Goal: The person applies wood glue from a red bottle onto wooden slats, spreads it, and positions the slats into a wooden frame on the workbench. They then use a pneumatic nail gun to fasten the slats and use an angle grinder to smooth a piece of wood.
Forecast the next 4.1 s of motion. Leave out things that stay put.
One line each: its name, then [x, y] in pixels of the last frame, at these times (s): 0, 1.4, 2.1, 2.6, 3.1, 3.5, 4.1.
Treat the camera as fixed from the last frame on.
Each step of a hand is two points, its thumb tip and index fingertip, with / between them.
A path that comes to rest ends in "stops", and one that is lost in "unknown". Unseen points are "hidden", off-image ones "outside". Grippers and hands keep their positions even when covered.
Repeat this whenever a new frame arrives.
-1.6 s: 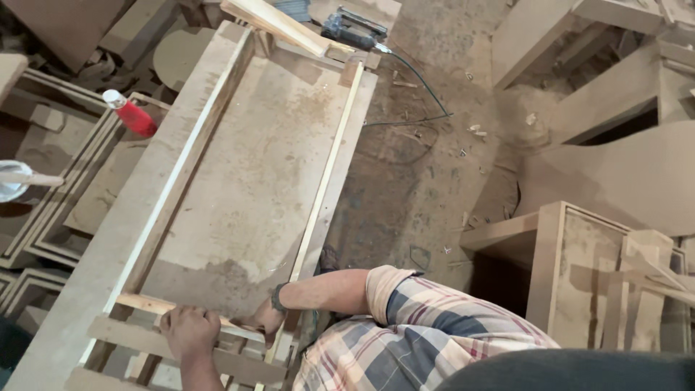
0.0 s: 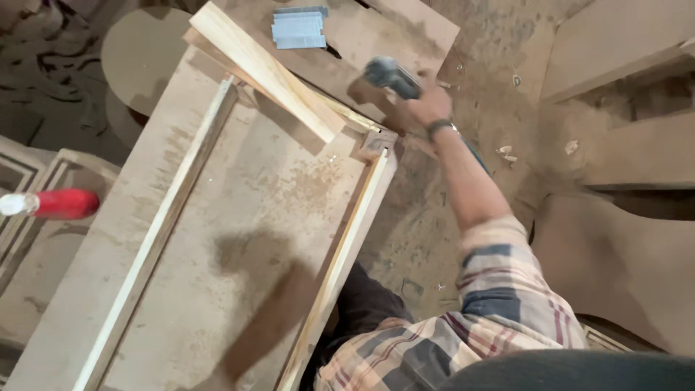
blue pneumatic nail gun: [393, 78] outside outside outside outside outside outside
right hand: [405, 99]/[420, 70] outside outside outside outside outside [455, 384]/[466, 377]

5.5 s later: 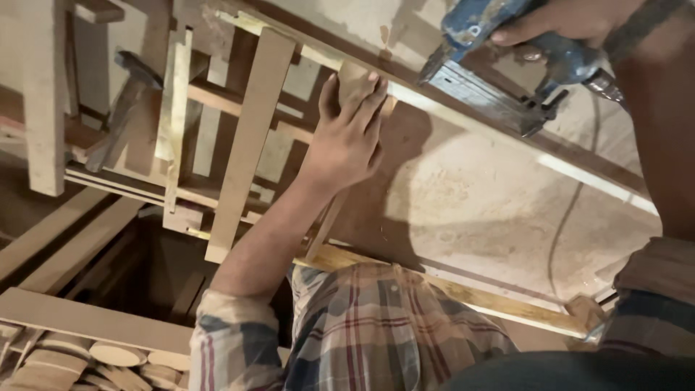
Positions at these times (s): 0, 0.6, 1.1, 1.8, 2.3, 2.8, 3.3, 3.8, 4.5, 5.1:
blue pneumatic nail gun: [510, 54] [473, 73] [466, 70] [450, 68] [554, 154] [457, 235] [474, 241] stops
wooden-handled hammer: [123, 106] [123, 106] [123, 106] [123, 106] [123, 106] [129, 98] [130, 148] [370, 187] [429, 136] [419, 210]
left hand: [375, 139]/[381, 106] [375, 136]/[375, 113] [376, 137]/[385, 103] [372, 137]/[381, 111] [381, 116]/[370, 70] [145, 91]/[121, 69] [127, 123]/[107, 103] [341, 238]/[339, 204] [341, 227]/[347, 193] [222, 158]/[176, 129]
right hand: [500, 40]/[502, 40] [465, 42]/[461, 40] [461, 44]/[463, 48] [449, 45]/[451, 47] [533, 202]/[555, 175] [428, 291]/[435, 269] outside [362, 226]/[376, 218] [411, 172]/[437, 163] [410, 231]/[431, 221]

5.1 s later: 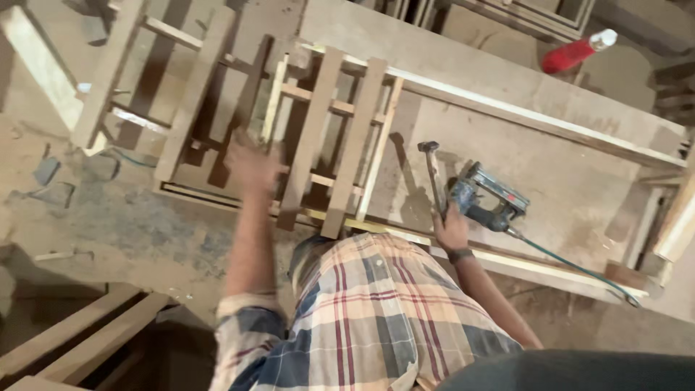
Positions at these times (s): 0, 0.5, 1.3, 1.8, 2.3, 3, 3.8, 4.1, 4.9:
wooden-handled hammer: [435, 182] [445, 178] [436, 149] [425, 171] [420, 187] [411, 172] [414, 171] [418, 169] [419, 163]
long wooden frame: [462, 168] [478, 172] stops
ladder-like slat assembly: [155, 81] [155, 81] [155, 81] [155, 81] [155, 81] [155, 81] [155, 81] [157, 80] [216, 90]
short yellowish wooden board: [261, 114] [261, 114] [268, 81] [270, 68] [293, 60] hidden hidden hidden hidden
left hand: [289, 146]/[259, 132] [294, 135]/[280, 140] [268, 114]/[250, 109] [283, 92]/[282, 83] [305, 73]/[297, 59] [274, 147]/[271, 152] [263, 144]/[271, 134] [236, 123]/[219, 113] [240, 143]/[241, 142]
right hand: [434, 205]/[448, 195] [446, 206]/[459, 196] [431, 177]/[435, 182] [413, 201]/[422, 199] [409, 203]/[419, 196] [403, 202]/[412, 191] [407, 203]/[405, 200] [414, 195]/[423, 190] [421, 192]/[430, 182]

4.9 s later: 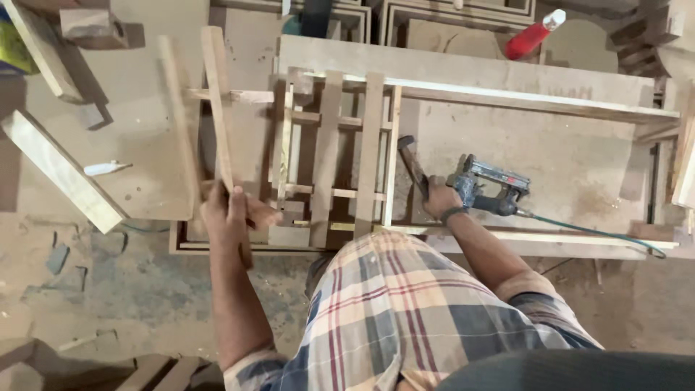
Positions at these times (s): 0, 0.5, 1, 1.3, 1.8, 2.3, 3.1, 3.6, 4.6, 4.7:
wooden-handled hammer: [415, 168] [507, 166] [514, 169] stops
ladder-like slat assembly: [212, 147] [422, 136] [443, 158] [439, 162] [446, 158] stops
pale wooden plank: [686, 174] [686, 174] [686, 174] [686, 174] outside outside outside [688, 148] outside outside
orange-brown wooden plank: [690, 145] [690, 145] [690, 145] [690, 145] [690, 145] [690, 145] [637, 152] [557, 124] [675, 136] [675, 145]
left hand: [244, 190]/[244, 189] [468, 186]/[448, 177] [488, 174]/[469, 165] [469, 173]/[447, 164] [385, 176]/[343, 158] [456, 178]/[456, 158] [610, 167]/[619, 175] [539, 150]/[536, 156] [665, 183]/[661, 178] [665, 188]/[658, 193]
right hand: [424, 196]/[430, 184] [501, 181]/[508, 174] [474, 203]/[476, 180] [473, 200]/[473, 181] [664, 186]/outside outside/[694, 192] [667, 250]/outside [662, 194]/outside outside/[678, 230] [689, 236]/[667, 224]

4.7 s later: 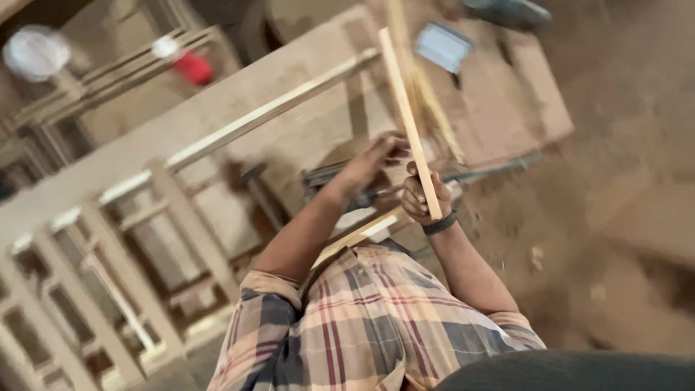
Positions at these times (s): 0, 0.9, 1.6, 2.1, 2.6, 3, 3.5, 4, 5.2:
blue pneumatic nail gun: [331, 190] [331, 190] [331, 190] [331, 190] [331, 190] [331, 190] [331, 190] [339, 192] [268, 332]
ladder-like slat assembly: [161, 255] [161, 255] [171, 245] [174, 244] [162, 256] stops
pale wooden plank: [409, 123] [211, 236] [226, 232] [223, 215] [211, 220] [225, 226] [211, 220] [217, 223] [225, 249]
left hand: [393, 139]/[402, 139] [175, 278]/[115, 282] [174, 266]/[118, 269] [174, 270]/[119, 270] [171, 263]/[120, 260] [279, 229]/[259, 222] [268, 260]/[245, 235] [263, 289]/[248, 266] [251, 285]/[246, 261]
right hand: [439, 175]/[415, 175] [279, 226]/[264, 241] [274, 233]/[270, 216] [260, 230]/[259, 207] [257, 254]/[250, 215] [268, 269]/[265, 244] [275, 285]/[281, 265] [344, 213]/[330, 181] [273, 332]/[262, 333]

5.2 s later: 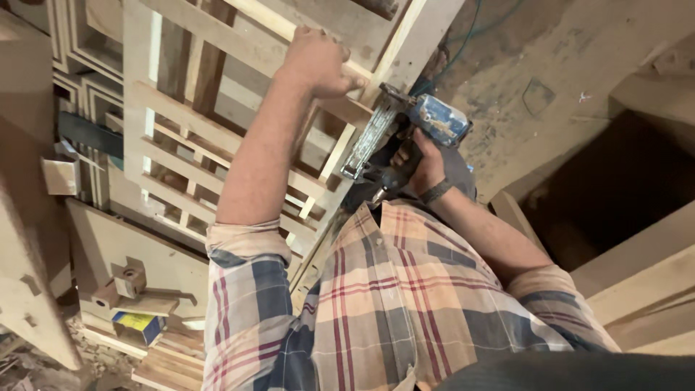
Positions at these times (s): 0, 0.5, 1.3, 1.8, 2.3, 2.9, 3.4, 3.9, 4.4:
blue pneumatic nail gun: [410, 133] [405, 133] [406, 135] [407, 134] [407, 129] outside outside outside outside
pale wooden plank: [293, 33] [275, 22] [275, 21] [275, 22] [276, 20] [284, 7] [284, 3] [280, 0] outside
left hand: [360, 86]/[339, 64] [359, 85]/[337, 62] [359, 100]/[331, 65] [359, 99]/[332, 63] [358, 90]/[338, 51] outside outside outside outside
right hand: [417, 130]/[404, 139] [409, 130]/[402, 138] [409, 130]/[400, 138] [410, 127]/[400, 135] [412, 122]/[403, 128] outside outside outside outside

